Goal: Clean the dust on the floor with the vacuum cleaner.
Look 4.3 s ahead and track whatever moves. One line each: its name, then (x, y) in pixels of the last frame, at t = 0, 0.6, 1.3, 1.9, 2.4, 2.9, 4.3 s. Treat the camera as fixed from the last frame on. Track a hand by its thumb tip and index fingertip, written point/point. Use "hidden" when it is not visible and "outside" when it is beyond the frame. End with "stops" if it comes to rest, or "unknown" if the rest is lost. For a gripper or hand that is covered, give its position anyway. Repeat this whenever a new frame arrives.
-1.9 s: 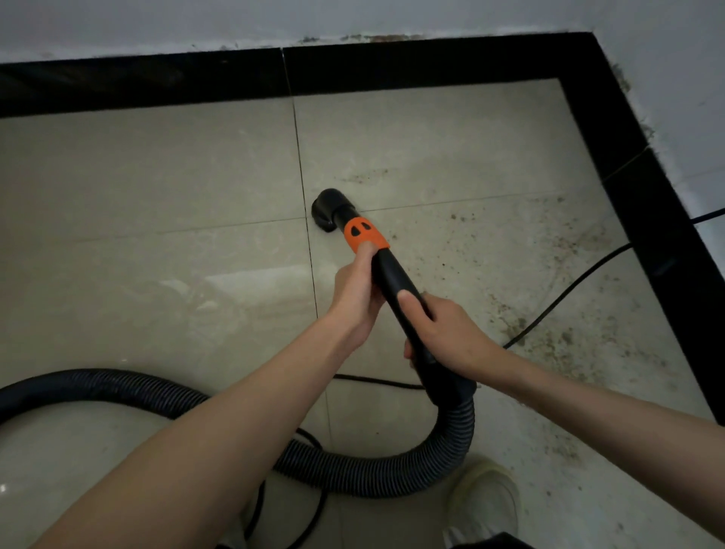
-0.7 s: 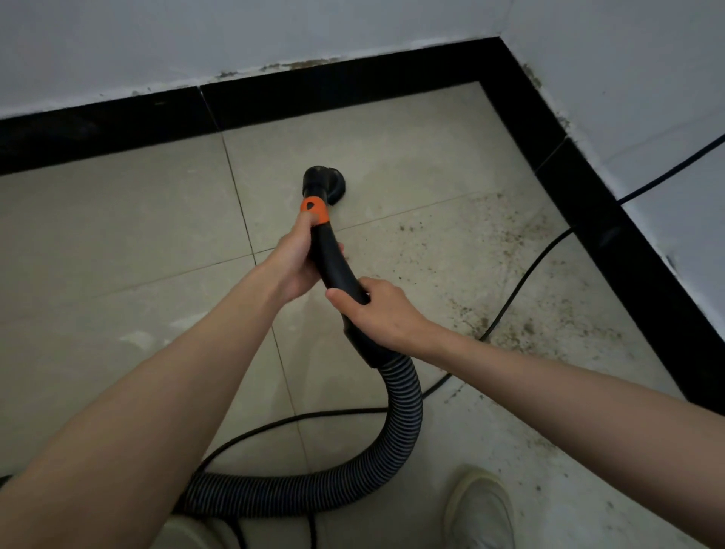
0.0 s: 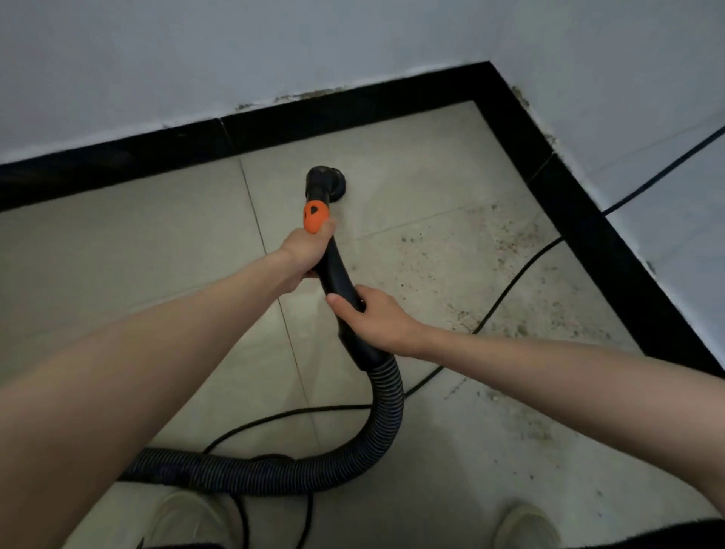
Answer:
black and orange vacuum wand with ribbed hose: (336, 278) (366, 263) (411, 246) (348, 336) (340, 399) (361, 413) (456, 332)
left hand: (330, 216)/(327, 237) (357, 212)/(355, 234) (402, 359)/(378, 344) (375, 465)/(370, 440) (332, 323)/(344, 352) (326, 346)/(334, 358) (435, 272)/(413, 285)
right hand: (325, 289)/(343, 309) (366, 273)/(369, 295) (382, 253)/(384, 265) (329, 354)/(343, 344) (331, 434)/(347, 412) (364, 448)/(379, 446) (464, 346)/(474, 366)

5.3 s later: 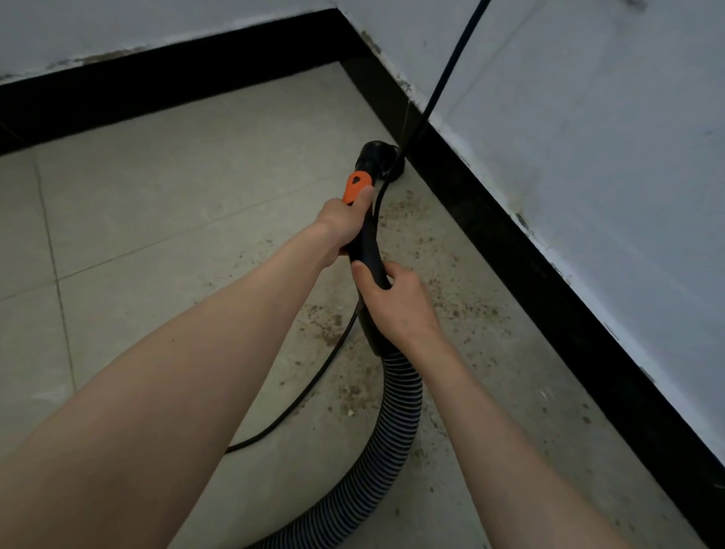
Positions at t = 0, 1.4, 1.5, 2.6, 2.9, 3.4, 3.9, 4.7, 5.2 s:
black and orange vacuum wand with ribbed hose: (367, 254) (375, 291) (369, 292) (388, 284) (414, 288) (394, 314) (339, 327) (193, 405) (127, 479)
left hand: (368, 184)/(362, 215) (389, 215)/(382, 242) (384, 216)/(376, 244) (399, 218)/(403, 245) (425, 232)/(423, 253) (400, 248)/(400, 268) (340, 253)/(341, 275) (175, 298)/(180, 326) (110, 381)/(112, 408)
right hand: (354, 257)/(360, 280) (362, 297)/(368, 329) (357, 299)/(361, 332) (382, 279)/(366, 310) (416, 284)/(381, 313) (392, 306)/(355, 343) (328, 318)/(296, 364) (163, 415)/(176, 461) (88, 523)/outside

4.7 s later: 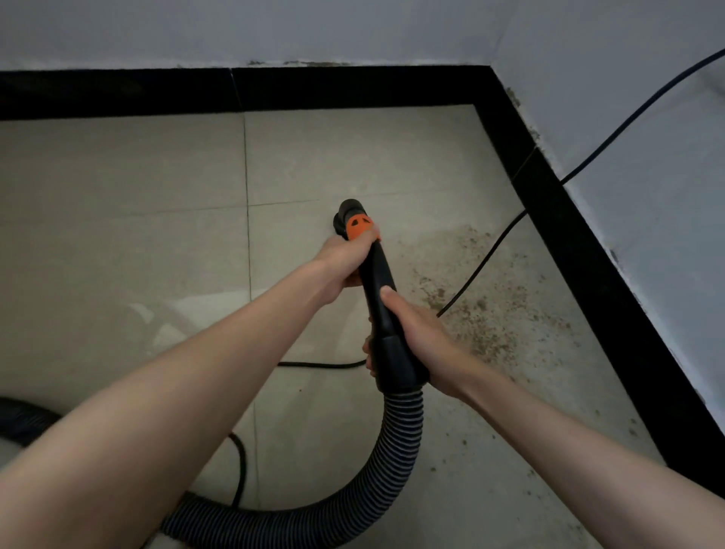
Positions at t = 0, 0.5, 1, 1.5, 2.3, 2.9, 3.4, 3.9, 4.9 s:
black and orange vacuum wand with ribbed hose: (379, 294) (327, 328) (358, 352) (398, 337) (467, 309) (501, 306) (538, 323) (578, 356) (548, 342)
left hand: (379, 226)/(375, 246) (319, 268)/(313, 286) (347, 290)/(346, 308) (389, 278)/(387, 295) (468, 256)/(465, 275) (519, 258)/(507, 273) (562, 278)/(554, 301) (603, 312)/(597, 324) (559, 291)/(548, 305)
right hand: (377, 287)/(370, 321) (321, 335)/(340, 364) (351, 364)/(371, 387) (393, 346)/(411, 374) (463, 313)/(472, 340) (498, 305)/(497, 328) (534, 324)/(516, 346) (593, 343)/(545, 359) (557, 324)/(520, 360)

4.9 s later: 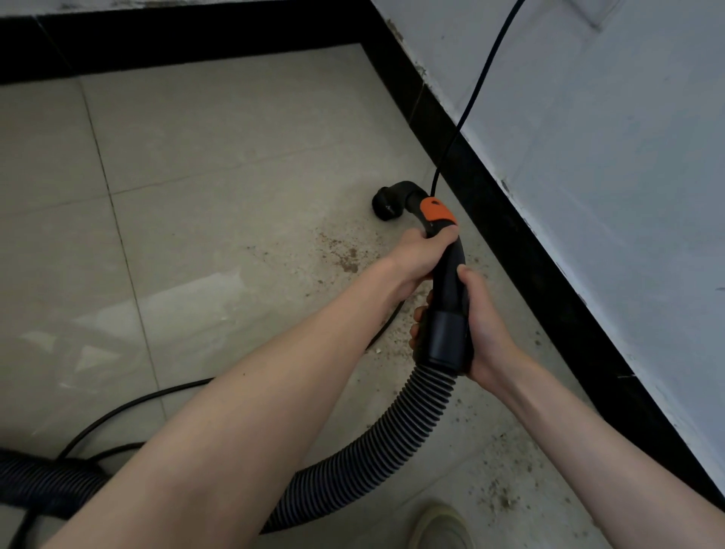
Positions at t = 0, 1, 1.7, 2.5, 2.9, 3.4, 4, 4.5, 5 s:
black and orange vacuum wand with ribbed hose: (447, 283) (348, 322) (302, 335) (295, 389) (321, 410) (359, 387) (385, 356) (424, 321) (451, 305)
left hand: (452, 230)/(448, 245) (337, 242)/(349, 266) (290, 259)/(284, 275) (280, 302)/(272, 327) (299, 330)/(302, 356) (338, 310)/(339, 330) (364, 287)/(366, 305) (411, 255)/(408, 276) (457, 241)/(450, 265)
right hand: (450, 264)/(420, 307) (344, 309)/(331, 351) (293, 344)/(302, 382) (282, 414)/(304, 445) (317, 443)/(341, 464) (358, 416)/(382, 440) (385, 382)/(403, 392) (423, 339)/(438, 364) (449, 315)/(450, 331)

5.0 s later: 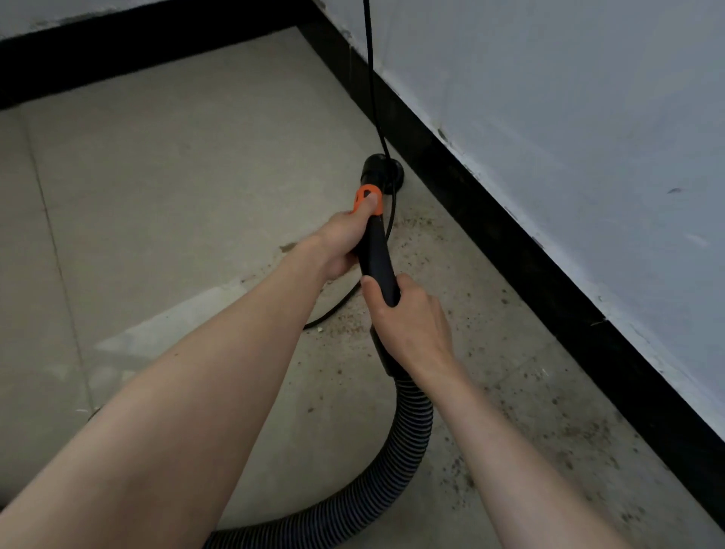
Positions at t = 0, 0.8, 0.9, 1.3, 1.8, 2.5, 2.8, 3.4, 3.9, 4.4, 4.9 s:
black and orange vacuum wand with ribbed hose: (378, 266) (446, 283) (444, 286) (417, 305) (358, 355) (278, 410) (296, 433) (354, 387) (440, 351) (410, 312) (267, 279)
black power cord: (332, 311) (332, 311) (332, 311) (332, 311) (332, 311) (332, 311) (332, 311) (332, 311) (261, 355) (222, 305) (84, 296)
left hand: (377, 195)/(380, 225) (448, 219)/(452, 237) (444, 223)/(447, 240) (422, 234)/(412, 249) (354, 279)/(354, 289) (271, 300)/(266, 334) (282, 328)/(281, 355) (302, 288)/(315, 307) (282, 351)/(290, 331) (215, 304)/(216, 303) (67, 308)/(79, 301)
right hand: (365, 274)/(378, 293) (448, 264)/(418, 301) (446, 269)/(415, 309) (412, 289)/(387, 332) (343, 346)/(327, 396) (255, 421)/(267, 462) (276, 452)/(282, 499) (349, 369)/(337, 400) (435, 336)/(414, 360) (412, 276)/(391, 309) (255, 250)/(252, 284)

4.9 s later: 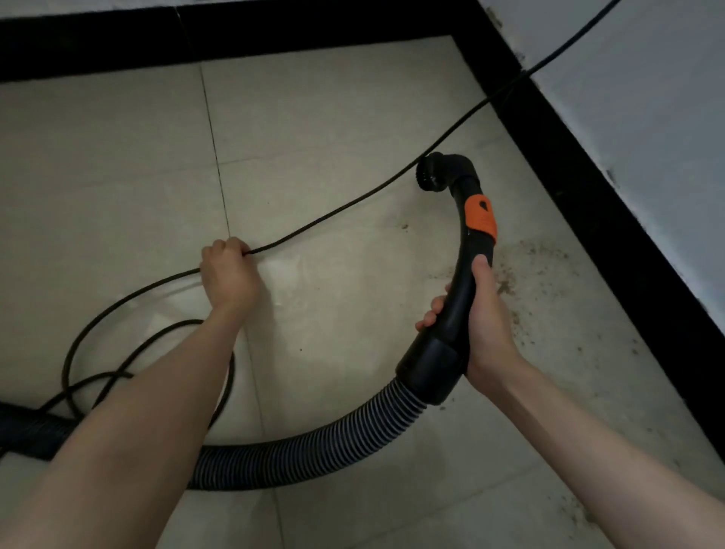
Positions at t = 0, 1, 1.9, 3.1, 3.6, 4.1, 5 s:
black and orange vacuum wand with ribbed hose: (467, 283) (443, 268) (420, 254) (392, 390) (433, 474) (536, 464) (482, 413)
black power cord: (249, 252) (243, 238) (250, 245) (255, 259) stops
left hand: (237, 261)/(242, 256) (234, 244)/(236, 239) (234, 262)/(237, 250) (263, 304)/(249, 274) (276, 372)/(255, 337) (344, 377)/(343, 379) (458, 263)/(489, 307)
right hand: (467, 255)/(444, 283) (421, 261)/(428, 297) (401, 234)/(410, 271) (371, 392)/(394, 422) (408, 476)/(439, 507) (514, 469)/(534, 491) outside

